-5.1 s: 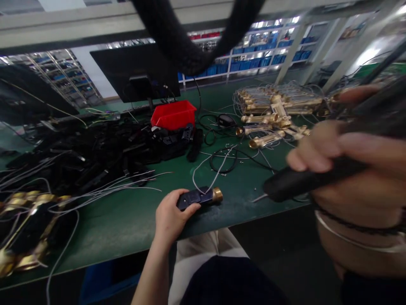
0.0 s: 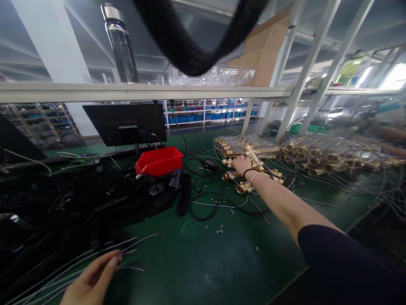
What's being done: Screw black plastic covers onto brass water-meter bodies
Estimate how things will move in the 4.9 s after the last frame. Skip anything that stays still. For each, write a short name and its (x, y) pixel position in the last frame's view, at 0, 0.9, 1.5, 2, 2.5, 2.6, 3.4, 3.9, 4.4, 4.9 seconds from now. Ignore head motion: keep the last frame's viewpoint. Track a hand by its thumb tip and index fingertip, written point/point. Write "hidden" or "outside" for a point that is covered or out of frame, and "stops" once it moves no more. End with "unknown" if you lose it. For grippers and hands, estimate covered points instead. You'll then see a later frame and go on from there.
brass meter body with silver plate and wires: (240, 165) (190, 290) (183, 301) (197, 294) (191, 297) stops
black plastic cover: hidden hidden hidden hidden hidden hidden (178, 214) (153, 227) (154, 229) (165, 230)
left hand: (114, 258)/(115, 255) (170, 301)/(170, 251) outside/(166, 266) (186, 301)/(184, 262) (183, 216)/(183, 213) (184, 216)/(183, 213) (170, 216)/(177, 213) (146, 221)/(162, 221) (149, 221)/(161, 217) (166, 225)/(169, 213)
right hand: (229, 164)/(231, 160) (184, 255)/(181, 283) (183, 275)/(182, 275) (208, 191)/(207, 203) (232, 175)/(224, 177) (231, 175)/(223, 177) (195, 232)/(184, 238) (201, 217)/(194, 217) (205, 213)/(199, 212) (200, 219)/(192, 216)

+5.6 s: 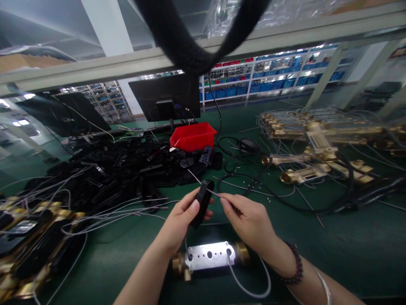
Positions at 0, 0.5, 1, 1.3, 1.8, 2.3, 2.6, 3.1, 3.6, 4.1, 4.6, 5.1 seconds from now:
brass meter body with silver plate and wires: (210, 257) (210, 257) (210, 257) (210, 257) (210, 257) (210, 257) (210, 257) (220, 255) (219, 256) (214, 255) (212, 254) (209, 253)
black plastic cover: (202, 202) (208, 204) (211, 206) (200, 197) (217, 208) (213, 215) (217, 220) (244, 203) (228, 220) (211, 233) stops
left hand: (200, 200)/(205, 189) (210, 213)/(212, 192) (211, 218)/(215, 194) (205, 205)/(204, 184) (217, 215)/(219, 196) (214, 214)/(217, 207) (206, 220)/(210, 208) (221, 234)/(220, 220) (216, 240)/(219, 235) (199, 250)/(206, 249) (197, 242)/(189, 215) (195, 242)/(196, 219)
right hand: (223, 201)/(215, 197) (226, 201)/(219, 202) (223, 204)/(229, 207) (220, 200)/(218, 204) (224, 201)/(217, 194) (235, 209)/(221, 187) (227, 240)/(209, 212) (258, 220)/(248, 218) (242, 245)/(232, 217) (226, 250)/(220, 228) (226, 227)/(230, 244) (220, 240)/(214, 222)

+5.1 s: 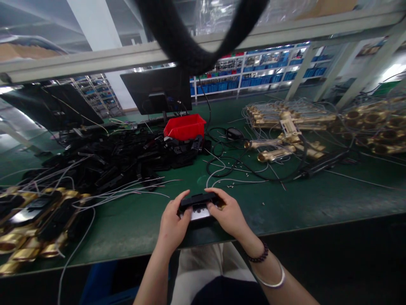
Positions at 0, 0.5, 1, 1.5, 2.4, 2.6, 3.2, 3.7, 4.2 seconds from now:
black plastic cover: (199, 201) (197, 200) (197, 203) (198, 206) (197, 207) (196, 208) (196, 211) stops
left hand: (188, 207)/(188, 191) (185, 208)/(188, 194) (184, 207)/(188, 198) (184, 209)/(189, 201) (183, 213)/(191, 206) (182, 214)/(189, 205) (177, 206)/(181, 199) (184, 208)/(190, 205) (182, 210)/(186, 201)
right hand: (207, 203)/(203, 191) (211, 205)/(203, 192) (212, 205)/(205, 198) (212, 205)/(208, 204) (211, 211)/(206, 205) (208, 212)/(208, 210) (208, 216)/(209, 219) (208, 219)/(208, 216) (210, 218)/(209, 215)

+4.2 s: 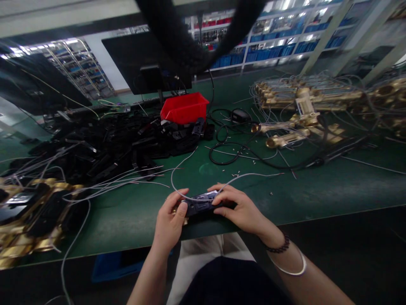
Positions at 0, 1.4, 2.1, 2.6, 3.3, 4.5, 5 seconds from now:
black plastic cover: (200, 203) (199, 193) (200, 192) (201, 194) (203, 201) (204, 204) (204, 205)
left hand: (183, 202)/(187, 193) (184, 199)/(191, 188) (185, 199)/(194, 186) (186, 200)/(195, 190) (183, 207)/(198, 200) (196, 208)/(194, 196) (201, 212)/(198, 197)
right hand: (214, 210)/(213, 207) (217, 195)/(215, 201) (210, 193)/(203, 180) (212, 194)/(204, 187) (215, 203)/(209, 200) (216, 209)/(212, 208) (218, 209)/(213, 200)

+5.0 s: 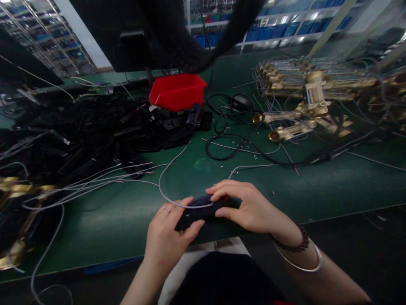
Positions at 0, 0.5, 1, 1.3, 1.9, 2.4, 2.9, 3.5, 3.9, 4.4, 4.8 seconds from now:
brass meter body with silver plate and wires: (202, 213) (201, 215) (200, 208) (197, 206) (199, 209) (201, 212) (198, 218) (200, 224) (200, 220) (201, 218) (201, 210)
black plastic cover: (200, 209) (198, 209) (193, 194) (193, 191) (194, 194) (195, 202) (196, 209) (200, 216) (198, 213) (200, 212) (198, 209)
left hand: (196, 217)/(192, 199) (194, 217)/(194, 196) (182, 199)/(185, 194) (183, 200)/(184, 195) (180, 205)/(182, 188) (177, 207)/(189, 192) (179, 216)/(193, 199) (182, 216)/(190, 200) (190, 228)/(190, 214) (196, 219)/(190, 204) (198, 217)/(191, 201)
right hand: (215, 213)/(210, 204) (214, 211)/(204, 200) (211, 186)/(201, 182) (206, 194)/(198, 183) (209, 201)/(199, 182) (212, 196)/(207, 197) (213, 214)/(214, 212) (218, 219)/(215, 224) (217, 215)/(213, 220) (213, 218)/(210, 221) (270, 192)/(272, 187)

